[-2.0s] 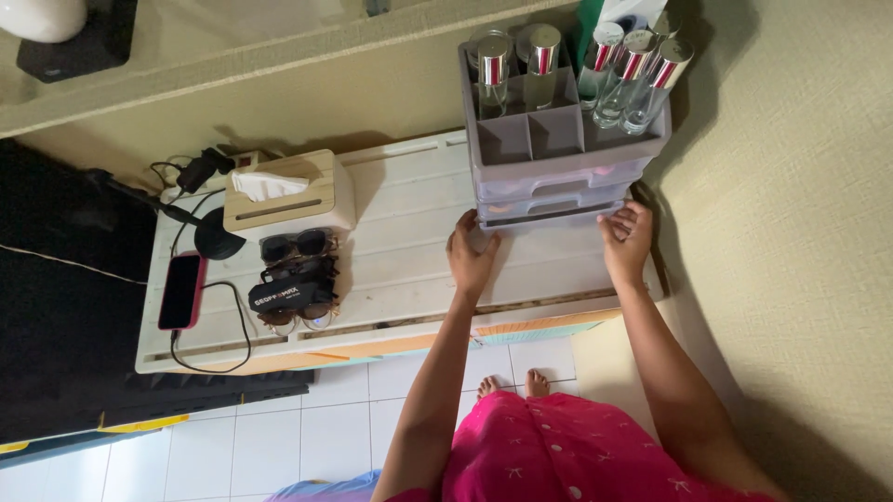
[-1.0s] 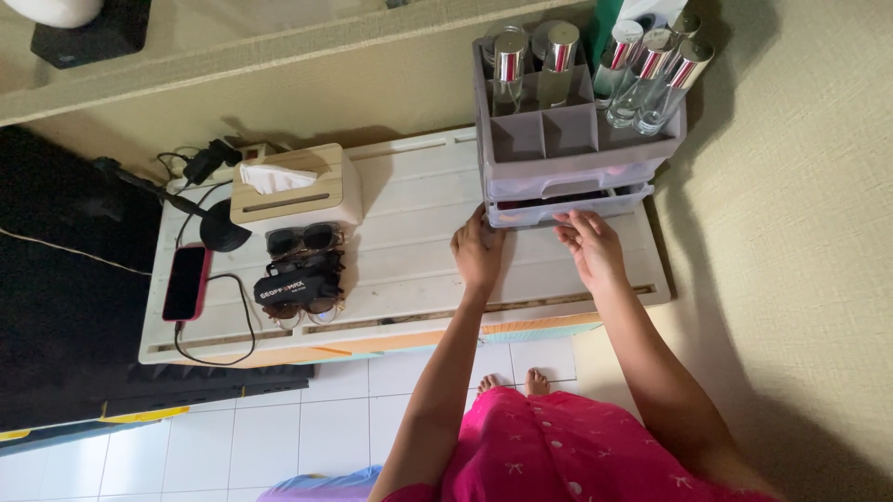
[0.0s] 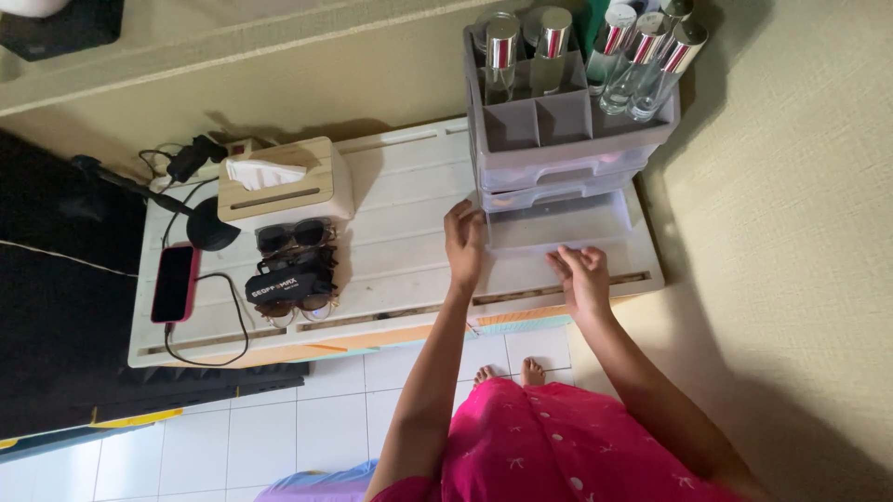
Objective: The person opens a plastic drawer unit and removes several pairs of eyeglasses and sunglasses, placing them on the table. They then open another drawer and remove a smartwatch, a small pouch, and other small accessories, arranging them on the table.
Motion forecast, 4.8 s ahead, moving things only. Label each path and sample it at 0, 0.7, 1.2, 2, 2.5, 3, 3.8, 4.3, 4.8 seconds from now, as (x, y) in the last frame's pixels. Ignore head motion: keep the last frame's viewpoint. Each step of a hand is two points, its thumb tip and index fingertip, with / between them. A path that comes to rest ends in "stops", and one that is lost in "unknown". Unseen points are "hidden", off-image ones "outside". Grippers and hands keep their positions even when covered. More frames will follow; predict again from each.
empty translucent plastic drawer: (558, 229) (566, 258) (577, 259) (556, 302) (589, 277) (577, 255) (575, 246) (577, 247) (568, 248)
right hand: (562, 245)/(582, 248) (584, 303)/(616, 302) (592, 310)/(624, 309) (606, 341)/(611, 331) (597, 335)/(663, 299) (593, 294)/(620, 301) (585, 279)/(612, 288) (588, 280)/(614, 290) (579, 280)/(606, 287)

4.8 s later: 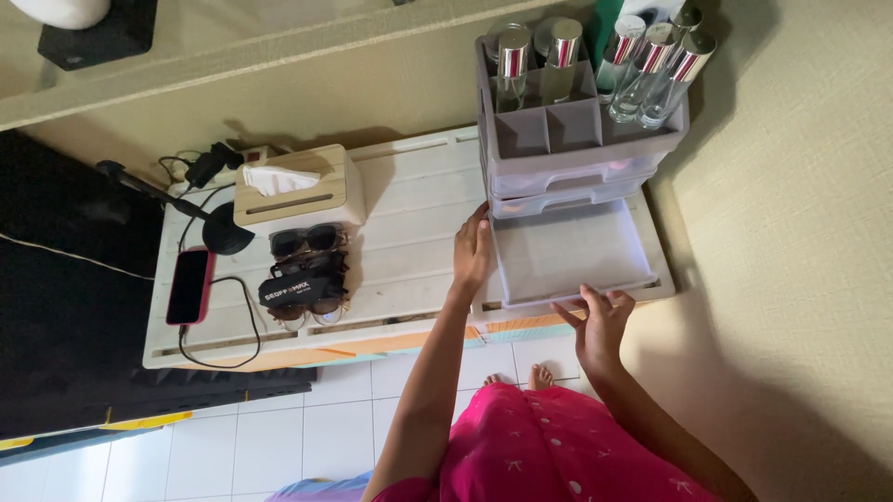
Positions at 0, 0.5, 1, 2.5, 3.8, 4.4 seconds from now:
translucent plastic accessories drawer: (567, 198) (567, 198) (567, 198) (574, 212) (571, 238) (571, 238)
pair of blue and pink razors: hidden hidden hidden (582, 203) (577, 245) (485, 248)
left hand: (481, 218)/(488, 200) (481, 218)/(486, 201) (480, 219)/(487, 200) (494, 229)/(486, 205) (510, 253)/(505, 246) (484, 251)/(486, 242)
right hand: (585, 285)/(611, 293) (589, 284)/(617, 294) (583, 260)/(609, 269) (572, 232)/(570, 234) (591, 252)/(585, 233) (508, 245)/(495, 228)

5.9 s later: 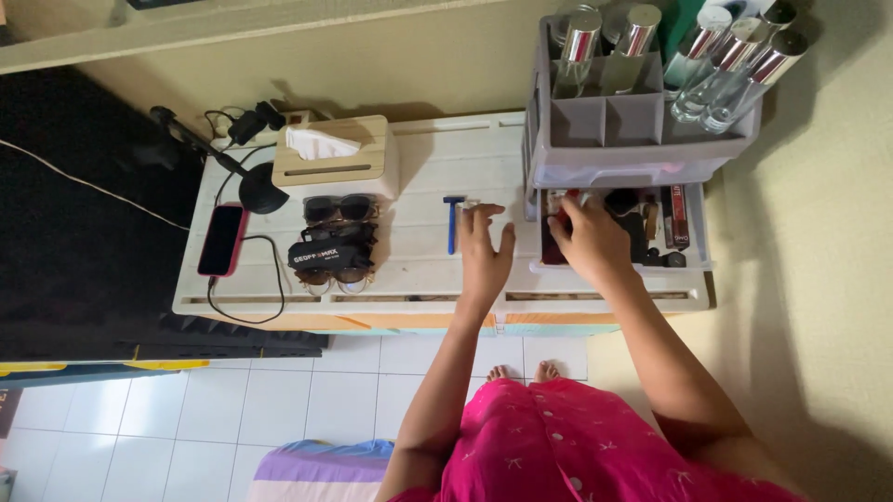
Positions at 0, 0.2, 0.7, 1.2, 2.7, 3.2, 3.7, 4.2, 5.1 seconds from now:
red tube with white cap: (569, 205) (568, 209) (498, 218) (479, 218) (481, 229) stops
smartwatch with maroon strap: (619, 201) (619, 201) (619, 201) (576, 232) (579, 214) (395, 215) (422, 220) (436, 225) (453, 220)
black smartphone: (621, 240) (621, 240) (621, 240) (621, 240) (621, 240) (621, 240) (576, 243) (588, 243) (593, 244)
left hand: (507, 225)/(503, 211) (541, 231)/(544, 222) (499, 225)/(494, 223) (484, 229)/(475, 223) (568, 243)/(562, 229) (393, 223)/(398, 229) (409, 234)/(412, 240) (425, 244)/(420, 244) (553, 279)/(543, 244)
right hand: (549, 223)/(560, 209) (547, 234)/(553, 222) (507, 272)/(498, 261) (576, 226)/(569, 219) (571, 232)/(564, 228) (535, 248)/(526, 222) (582, 242)/(576, 225) (601, 241)/(604, 215) (607, 230)/(613, 218)

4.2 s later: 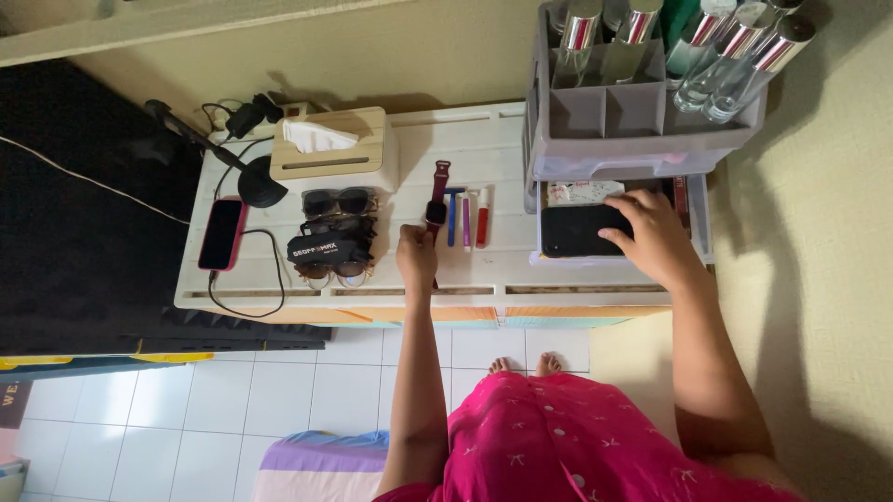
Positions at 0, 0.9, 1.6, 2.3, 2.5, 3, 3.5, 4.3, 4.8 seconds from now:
black smartphone: (589, 230) (594, 231) (468, 209) (419, 210) (426, 202) (424, 201) (417, 212) stops
patterned phone case with strap: (586, 194) (586, 194) (586, 194) (586, 194) (590, 192) (590, 203) (588, 212) (456, 206) (473, 219)
left hand: (425, 234)/(421, 234) (554, 268)/(544, 232) (450, 211)/(437, 196) (406, 196)/(397, 194) (438, 201)/(404, 193) (441, 213)/(402, 192) (466, 202)/(463, 195) (451, 219)/(416, 192) (538, 211)/(526, 186)
right hand: (603, 229)/(607, 203) (610, 218)/(616, 206) (514, 229)/(505, 199) (618, 218)/(614, 202) (612, 221)/(614, 188) (611, 231)/(620, 180) (596, 263)/(625, 201) (553, 229)/(550, 214) (610, 218)/(621, 196)

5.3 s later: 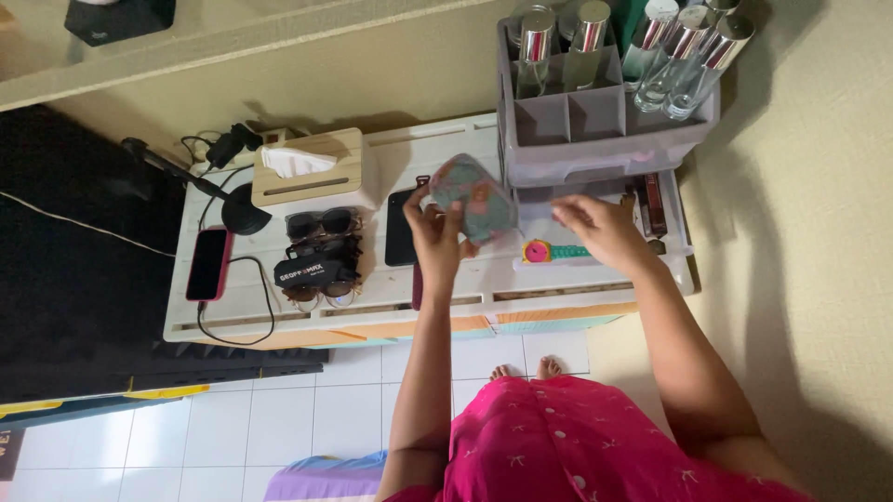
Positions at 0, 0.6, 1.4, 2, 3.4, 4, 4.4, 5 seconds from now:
small grey-green floral pouch: (472, 199) (452, 206) (464, 200) stops
colourful toy watch with teal strap: (555, 251) (531, 232) (401, 209) (420, 204) (427, 219) stops
thin gold wristwatch: (628, 206) (628, 206) (623, 207) (620, 208) (399, 211) (392, 209) (393, 205) (384, 225)
slim dark red cosmetic box: (653, 205) (653, 205) (653, 205) (653, 205) (653, 205) (647, 195) (649, 188) (647, 186)
left hand: (454, 208)/(426, 191) (454, 219)/(446, 217) (400, 212)/(403, 214) (421, 211)/(414, 213) (417, 203)/(404, 206) (398, 211)/(380, 215) (403, 212)/(384, 211) (438, 221)/(422, 211)
right hand: (557, 212)/(555, 206) (539, 235)/(543, 218) (592, 220)/(595, 202) (618, 218)/(622, 202) (514, 227)/(510, 211) (644, 215)/(651, 189) (623, 217)/(630, 195) (629, 216)/(631, 176)

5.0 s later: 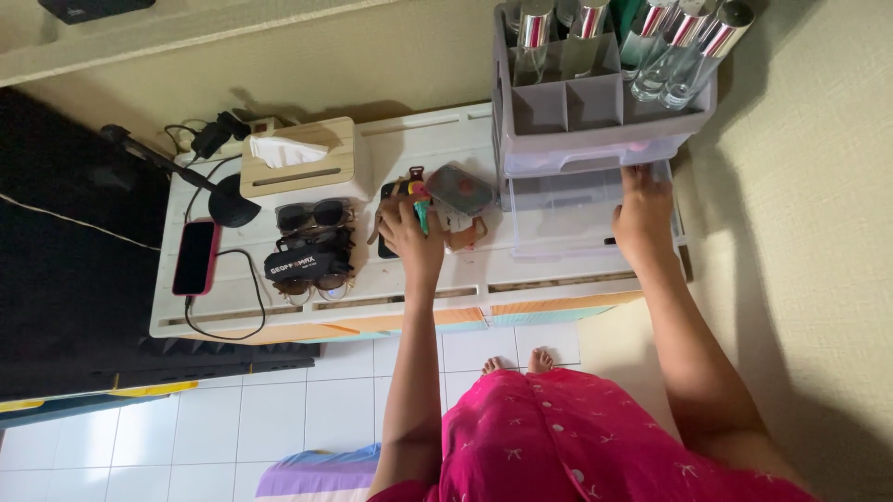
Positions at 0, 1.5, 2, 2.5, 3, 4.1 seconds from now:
slim dark red cosmetic box: (642, 176) (523, 221) (391, 202) stops
small black clip microphone: (611, 241) (611, 241) (611, 241) (611, 241) (619, 226) (418, 216)
small black adapter: (615, 234) (615, 234) (615, 234) (615, 234) hidden (551, 245)
left hand: (432, 212)/(416, 203) (529, 232)/(516, 206) (395, 219)/(381, 220) (428, 210)/(400, 201) (555, 235)/(568, 225) (414, 204)/(413, 197)
right hand: (623, 206)/(626, 166) (549, 215)/(528, 206) (592, 211)/(584, 199) (628, 230)/(618, 226) (613, 228)/(608, 221) (551, 247)/(549, 236)

